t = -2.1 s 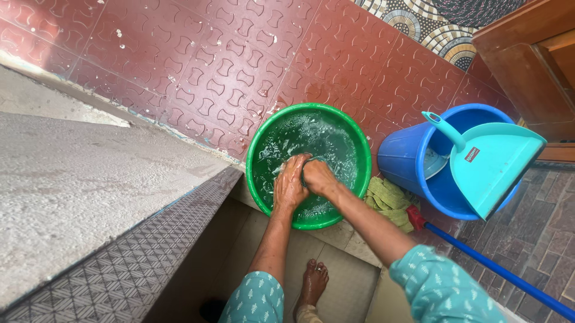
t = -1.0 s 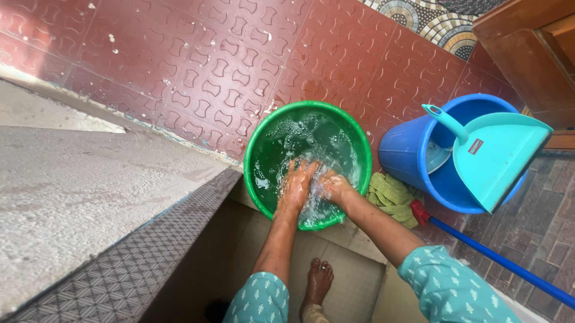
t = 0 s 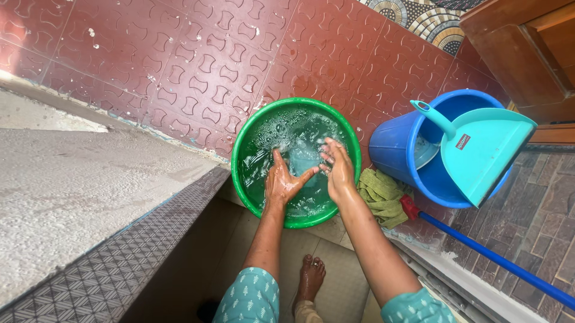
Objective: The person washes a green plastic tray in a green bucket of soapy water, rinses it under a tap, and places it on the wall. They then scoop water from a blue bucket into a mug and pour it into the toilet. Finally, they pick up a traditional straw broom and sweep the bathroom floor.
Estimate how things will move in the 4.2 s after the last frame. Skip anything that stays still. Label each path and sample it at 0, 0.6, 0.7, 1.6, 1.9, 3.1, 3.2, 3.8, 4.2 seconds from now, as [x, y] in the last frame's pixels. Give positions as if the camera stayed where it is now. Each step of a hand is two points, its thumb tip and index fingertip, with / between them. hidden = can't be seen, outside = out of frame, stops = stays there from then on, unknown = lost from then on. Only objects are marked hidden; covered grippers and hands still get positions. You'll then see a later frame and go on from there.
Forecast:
small translucent green plastic cup: [304, 160] [293, 173] [290, 175] [291, 179] [287, 175] [293, 182] [295, 189] [288, 182] [287, 179]
left hand: [313, 172]/[284, 152] [293, 166]/[291, 167] [299, 184]/[269, 162] [287, 199]/[280, 167] [301, 196]/[263, 155] [295, 207]/[288, 167] [293, 208]/[289, 168] [289, 197]/[279, 164] [282, 194]/[275, 160]
right hand: [333, 146]/[324, 142] [319, 167]/[307, 167] [329, 156]/[319, 155] [300, 195]/[292, 187] [299, 184]/[290, 180] [306, 194]/[303, 191] [305, 200]/[298, 196] [294, 185]/[289, 187] [298, 176]/[283, 168]

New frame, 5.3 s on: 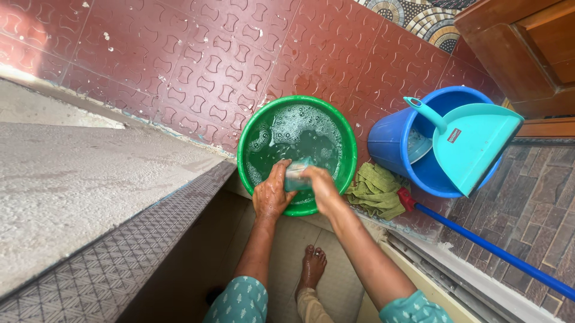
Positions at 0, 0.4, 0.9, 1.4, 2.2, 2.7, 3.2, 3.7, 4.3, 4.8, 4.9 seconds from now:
small translucent green plastic cup: [297, 176] [293, 172] [287, 168] [293, 172] [293, 173] [293, 172] [291, 174] [285, 174] [293, 175] [287, 172] [286, 173]
left hand: [296, 190]/[288, 160] [300, 190]/[279, 167] [285, 184]/[272, 158] [295, 189]/[280, 160] [306, 185]/[279, 166] [305, 183]/[277, 167] [301, 185]/[274, 163] [288, 186]/[271, 153] [278, 193]/[287, 161] [279, 188]/[276, 159] [278, 186]/[272, 157]
right hand: [301, 174]/[294, 172] [291, 153]/[302, 156] [286, 171]/[286, 169] [297, 167]/[294, 170] [292, 168]/[292, 175] [290, 167]/[287, 169] [285, 169]/[290, 169] [289, 168]/[291, 166] [301, 161]/[296, 167] [284, 155]/[285, 164] [282, 155]/[279, 160]

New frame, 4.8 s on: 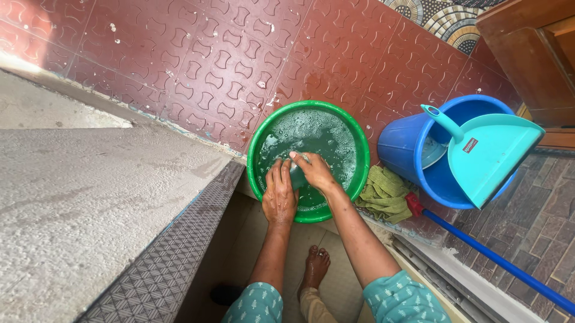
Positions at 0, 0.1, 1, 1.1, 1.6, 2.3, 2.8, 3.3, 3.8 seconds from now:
small translucent green plastic cup: [297, 172] [296, 173] [315, 196] [309, 238] hidden hidden hidden hidden hidden
left hand: [289, 189]/[287, 160] [288, 187]/[283, 157] [276, 192]/[285, 186] [272, 209]/[285, 209] outside unknown
right hand: [294, 154]/[295, 163] [292, 154]/[289, 159] [323, 222]/[309, 211] [322, 265]/[305, 254] unknown

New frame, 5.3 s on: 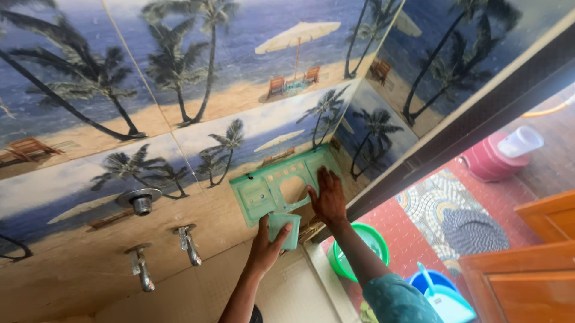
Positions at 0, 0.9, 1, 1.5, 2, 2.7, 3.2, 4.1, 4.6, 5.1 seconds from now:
small translucent green plastic cup: [284, 231] [364, 275] [366, 277] [356, 271] [344, 273] [367, 271] [353, 203] [343, 201] [315, 191] [307, 196]
left hand: [287, 225]/[271, 211] [350, 284]/[347, 253] [347, 285]/[345, 259] [334, 274]/[342, 263] [326, 276]/[337, 267] [336, 256]/[335, 232] [320, 184]/[327, 156] [311, 202]/[322, 194] [280, 213]/[292, 195] [276, 217]/[279, 180]
right hand: [307, 188]/[318, 171] [360, 278]/[368, 280] [360, 277]/[370, 284] [352, 270]/[357, 275] [346, 272]/[348, 274] [367, 284]/[369, 280] [358, 205]/[365, 202] [336, 191]/[348, 184] [300, 169]/[325, 174] [291, 164]/[325, 187]

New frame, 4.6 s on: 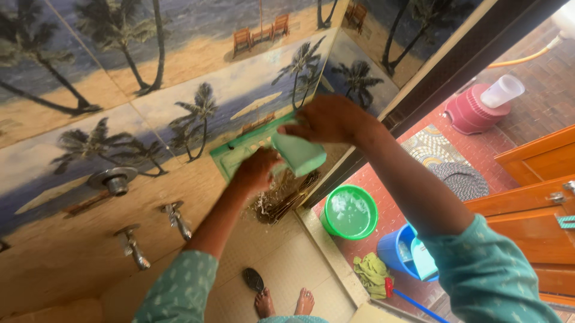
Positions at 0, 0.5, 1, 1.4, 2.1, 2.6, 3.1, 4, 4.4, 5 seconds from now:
small translucent green plastic cup: [298, 153] [291, 159] [294, 140] [277, 159] [277, 159] [277, 159] [277, 159] hidden hidden hidden
turquoise plastic dustpan: [424, 258] [424, 258] [424, 258] [424, 258] [424, 258] [424, 258] [424, 258] [424, 258] [424, 258] [439, 255]
worn pale blue mug with white rim: [404, 251] [404, 251] [404, 251] [404, 251] [404, 251] [404, 251] [404, 251] [404, 251] [399, 256] [393, 262]
left hand: [269, 181]/[279, 162] [264, 185]/[264, 147] [251, 201]/[259, 179] [251, 191]/[250, 183] [294, 219]/[306, 198] [311, 245]/[317, 228] [328, 255]/[334, 219] [400, 267]/[411, 252] [400, 243]/[412, 239] [417, 235]/[421, 233]
right hand: [281, 131]/[308, 134] [271, 126]/[309, 148] [300, 149]/[305, 145] [294, 170]/[289, 162] [291, 209]/[289, 193] [312, 244]/[310, 238] [332, 239]/[333, 228] [402, 278]/[401, 275] [390, 272]/[390, 270] [388, 261]/[390, 263]

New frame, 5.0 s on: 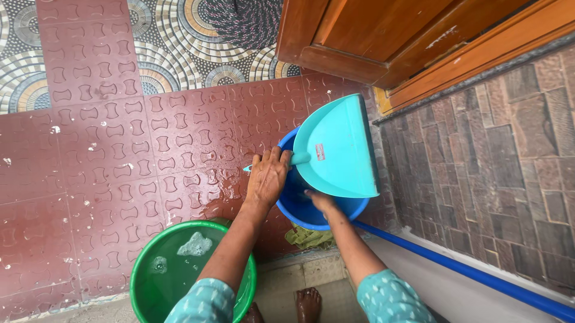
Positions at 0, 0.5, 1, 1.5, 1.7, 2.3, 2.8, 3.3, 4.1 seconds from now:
turquoise plastic dustpan: [336, 151] [318, 130] [310, 139] [309, 126] [330, 166] [331, 185] [320, 175] [335, 174] [331, 179]
worn pale blue mug with white rim: [310, 188] [311, 184] [300, 188] [321, 234] [335, 291] [285, 284] [289, 247] [288, 247] [226, 297]
left hand: [287, 166]/[287, 154] [275, 164]/[269, 151] [272, 172]/[266, 158] [260, 175]/[261, 153] [282, 189]/[285, 173] [280, 204]/[294, 184] [279, 187]/[289, 176] [296, 187]/[303, 177] [205, 232]/[208, 210]
right hand: [305, 190]/[308, 183] [318, 175]/[324, 175] [315, 167]/[311, 166] [347, 215]/[339, 211] [335, 273]/[337, 267] [288, 284]/[293, 270] [288, 256]/[293, 248] [285, 250]/[287, 240] [234, 290]/[237, 279]

